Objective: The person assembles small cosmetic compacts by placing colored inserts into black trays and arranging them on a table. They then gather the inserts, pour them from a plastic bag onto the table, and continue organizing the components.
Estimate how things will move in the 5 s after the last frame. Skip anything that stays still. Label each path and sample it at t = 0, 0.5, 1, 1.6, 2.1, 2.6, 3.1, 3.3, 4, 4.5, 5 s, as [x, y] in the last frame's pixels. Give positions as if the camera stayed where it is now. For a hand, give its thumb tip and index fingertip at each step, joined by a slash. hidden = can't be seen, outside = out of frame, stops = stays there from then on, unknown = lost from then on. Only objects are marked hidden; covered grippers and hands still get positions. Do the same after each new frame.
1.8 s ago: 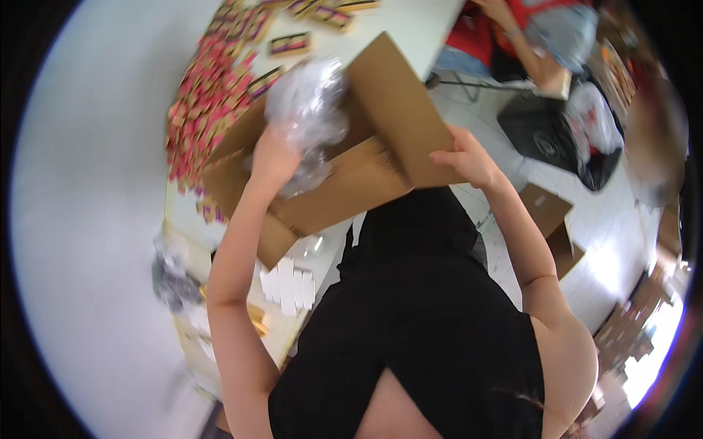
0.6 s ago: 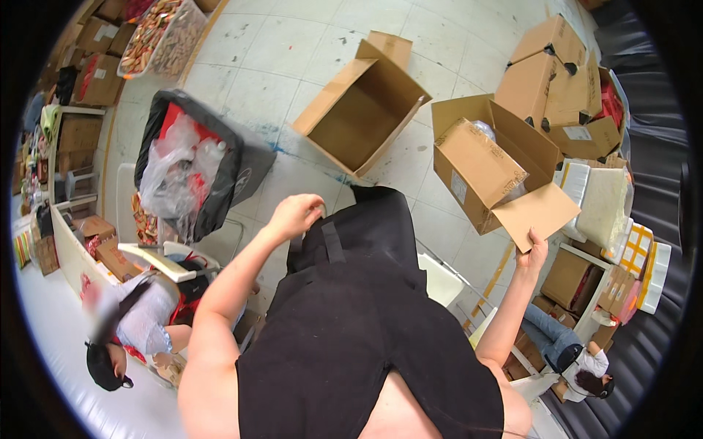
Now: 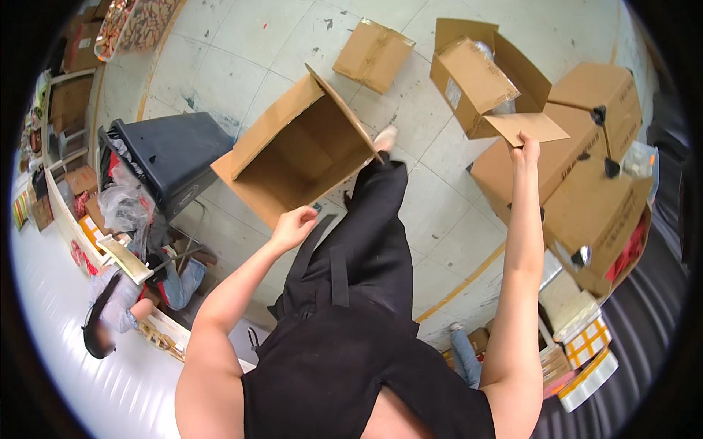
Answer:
open cardboard box with white label: [487, 82] [473, 51] [473, 51] [473, 51] [473, 51] [473, 51] [473, 51] [473, 51] hidden hidden hidden
small taped cardboard box: [373, 55] [373, 55] [379, 51] [383, 71] [375, 61] [383, 72] [405, 60] [390, 30] [390, 30] hidden hidden
clear plastic bag of purple inserts: hidden hidden [392, 65] [392, 65] [372, 65] [381, 45] [399, 35] [412, 52] [334, 319] [256, 385] [232, 400]
left hand: [315, 221]/[314, 214] [390, 82]/[383, 81] [369, 69]/[366, 63] [379, 98]/[377, 100] [391, 79]/[389, 74] [396, 63]/[392, 63] [403, 43]/[394, 48] [438, 56]/[428, 58] [346, 373]/[341, 382] [259, 413]/[263, 418] [237, 412]/[242, 416]
right hand: [520, 129]/[522, 125] [418, 63]/[420, 52] [411, 39]/[412, 47] [404, 70]/[396, 70] [411, 54]/[404, 51] [420, 54]/[404, 43] [461, 58]/[453, 45] [460, 53]/[458, 49] [317, 217]/[332, 241] [225, 336]/[242, 338] [212, 378]/[219, 378]

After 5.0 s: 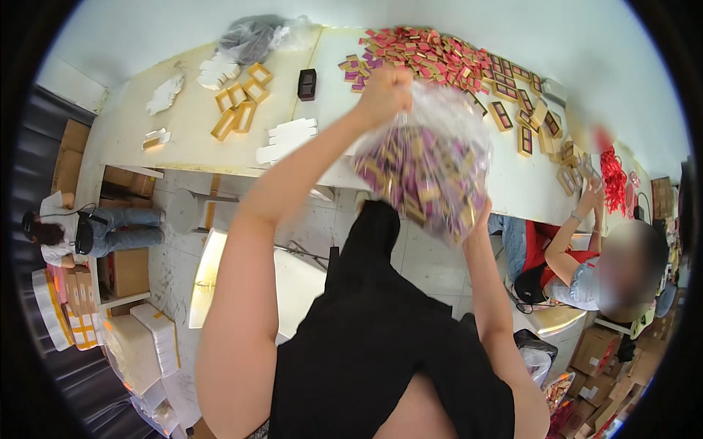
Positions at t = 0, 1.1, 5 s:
clear plastic bag of purple inserts: [426, 162] [390, 34] hidden
left hand: [407, 101]/[390, 94] [373, 106]/[349, 75] [395, 118]/[407, 114]
right hand: [476, 185]/[458, 169] [435, 5]/[427, 11] outside

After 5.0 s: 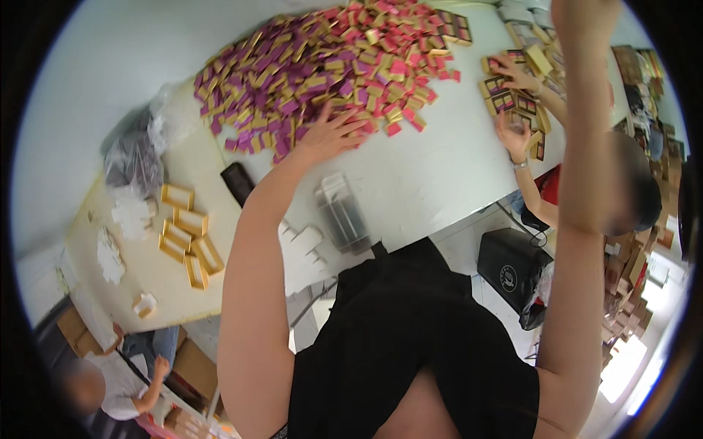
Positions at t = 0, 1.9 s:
left hand: [354, 149]/[365, 137] [500, 367]/[492, 370]

